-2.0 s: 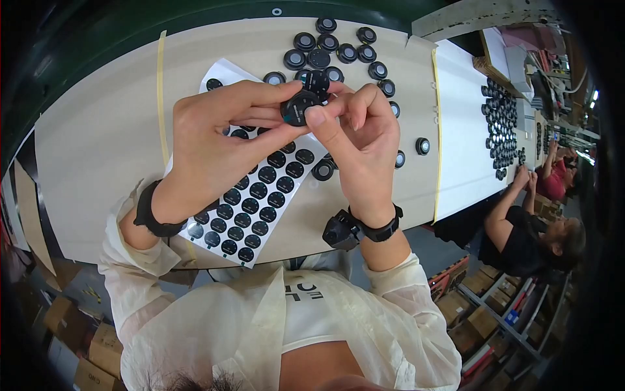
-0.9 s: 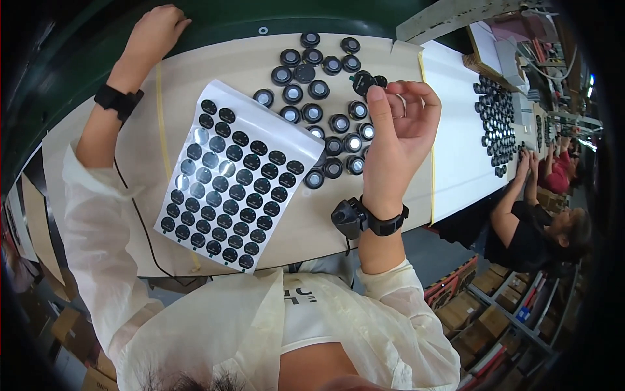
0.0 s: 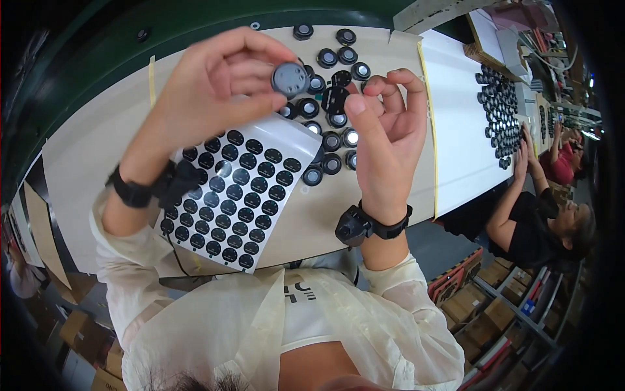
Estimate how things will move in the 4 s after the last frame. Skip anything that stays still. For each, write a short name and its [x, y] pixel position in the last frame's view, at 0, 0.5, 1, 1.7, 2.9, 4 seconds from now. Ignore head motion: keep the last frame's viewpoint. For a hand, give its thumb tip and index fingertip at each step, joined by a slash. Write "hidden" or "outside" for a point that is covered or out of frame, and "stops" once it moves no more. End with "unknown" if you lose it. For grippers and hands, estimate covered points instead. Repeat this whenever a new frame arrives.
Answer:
round black cap: [290, 79] [287, 112] [285, 113] [284, 108] [106, 64] [106, 64]
round black cap: [303, 31] [303, 31] [303, 31] [303, 31] [292, 24] [297, 115]
round black sticker: [334, 100] [298, 110] [295, 110] [290, 104] hidden hidden
round black sticker: [341, 78] [309, 82] [309, 84] [300, 81] [351, 77] [301, 113]
left hand: [282, 99]/[294, 58] [284, 134]/[283, 85] [287, 131]/[285, 91] [277, 125]/[280, 92] [308, 29]/[293, 16] [288, 137]/[294, 90]
right hand: [350, 102]/[385, 74] [319, 114]/[350, 77] [314, 113]/[345, 78] [297, 114]/[334, 82] [358, 87]/[395, 65] [323, 115]/[360, 75]

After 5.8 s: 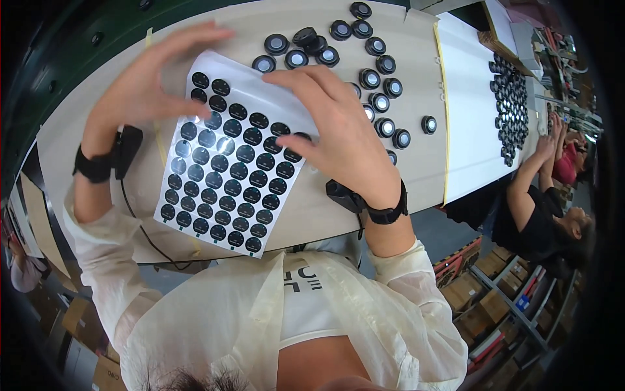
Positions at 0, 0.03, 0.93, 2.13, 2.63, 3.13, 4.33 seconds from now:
round black cap: [264, 65] [264, 65] [264, 65] [264, 65] [264, 65] [275, 56] [279, 86]
white sheet of round black stickers: [232, 159] [235, 158] [264, 187] [266, 190] [239, 205] stops
round black sticker: hidden hidden hidden [298, 141] [392, 83] [360, 67] [321, 92]
round black sticker: hidden hidden [355, 104] [319, 83] [417, 51] [391, 32] [337, 38]
left hand: [194, 67]/[218, 21] [200, 81]/[224, 33] [275, 145]/[278, 116] [294, 162]/[269, 138] [241, 74]/[240, 64] [263, 74]/[283, 47] [276, 112]/[278, 61]
right hand: [290, 127]/[277, 79] [290, 129]/[277, 80] [362, 124]/[398, 41] [315, 148]/[323, 73] [399, 104]/[419, 57] [373, 88]/[399, 37] [333, 100]/[358, 53]

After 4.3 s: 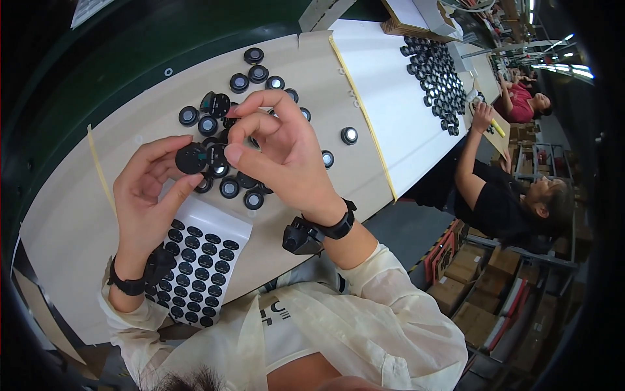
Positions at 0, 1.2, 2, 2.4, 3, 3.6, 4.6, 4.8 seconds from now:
round black cap: [190, 158] [203, 166] [203, 169] [198, 166] [195, 200] [299, 234] [334, 289] [286, 312]
round black sticker: [217, 156] [209, 163] [207, 166] [200, 164] hidden hidden hidden hidden
round black sticker: [216, 105] [210, 129] [211, 137] [211, 135] hidden hidden hidden hidden
left hand: [196, 180]/[183, 138] [207, 184]/[200, 137] [203, 190]/[205, 144] [202, 183]/[201, 145] [164, 200]/[164, 172] [292, 173]/[305, 158] [307, 267]/[326, 250] [250, 284]/[268, 265]
right hand: [229, 159]/[238, 109] [224, 160]/[249, 130] [217, 160]/[251, 137] [213, 165]/[251, 148] [227, 222]/[227, 193] [313, 263]/[345, 250] [315, 295]/[345, 286] [304, 315]/[321, 304]

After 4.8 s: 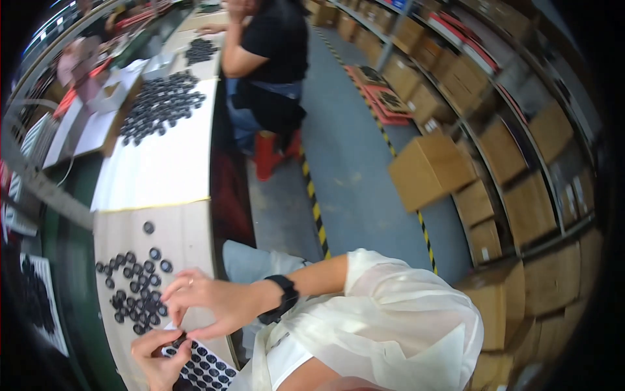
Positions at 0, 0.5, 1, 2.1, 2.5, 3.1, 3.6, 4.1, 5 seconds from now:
round black cap: [179, 339] [117, 316] hidden hidden hidden hidden hidden hidden hidden
round black sticker: hidden hidden [201, 39] [219, 190] [237, 187] [375, 224] [417, 275] [425, 273] [371, 163]
left hand: [184, 342]/[176, 326] [117, 322]/[108, 310] [96, 342]/[87, 331] [163, 377]/[147, 369] [142, 388]/[132, 379] [69, 310]/[70, 292] [84, 193]/[105, 167] [252, 33]/[291, 24] unknown
right hand: [199, 331]/[184, 319] [232, 78]/[220, 32] [186, 34]/[197, 20] [245, 199]/[201, 166] [261, 192]/[224, 168] [398, 244]/[380, 210] [427, 292]/[425, 262] [430, 290]/[430, 263] [390, 182]/[372, 154]

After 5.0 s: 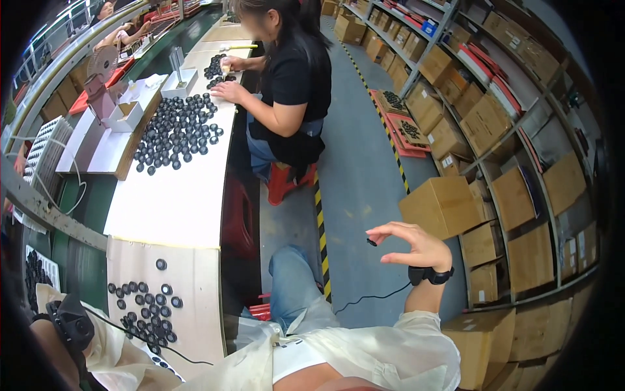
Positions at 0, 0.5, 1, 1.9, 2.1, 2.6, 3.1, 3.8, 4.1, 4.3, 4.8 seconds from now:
round black sticker: [372, 241] [502, 184] [503, 157] [493, 124] [509, 164] [502, 171] [495, 177] hidden hidden hidden hidden
right hand: [386, 262]/[374, 233] [516, 199]/[504, 173] [517, 161]/[498, 145] [498, 125]/[496, 111] [513, 168]/[510, 157] [501, 207]/[493, 193] [498, 180]/[492, 165] [485, 151]/[478, 126] [502, 208]/[500, 187] [506, 249]/[508, 232] [506, 253]/[509, 242]

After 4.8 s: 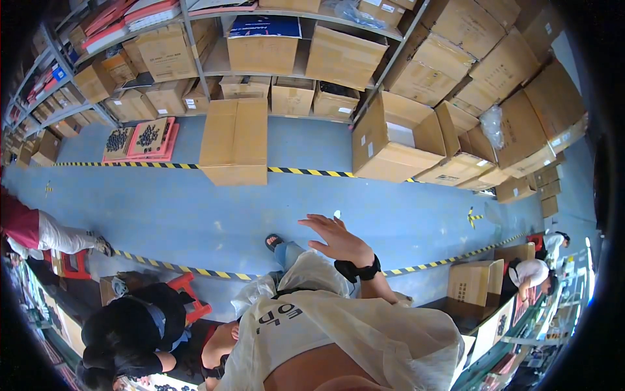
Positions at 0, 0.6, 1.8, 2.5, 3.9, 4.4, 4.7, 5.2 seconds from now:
left hand: [241, 337]/[241, 328] [239, 340]/[240, 333] [287, 320]/[287, 320] [321, 344]/[320, 341] [279, 303]/[280, 303] [317, 178]/[312, 181] [345, 48]/[348, 45] [348, 29]/[354, 20]
right hand: [311, 244]/[303, 222] [300, 238]/[290, 217] [283, 245]/[281, 243] [245, 295]/[241, 292] [355, 240]/[353, 241] [387, 211]/[385, 212] [390, 187]/[388, 187] [383, 124]/[384, 126]

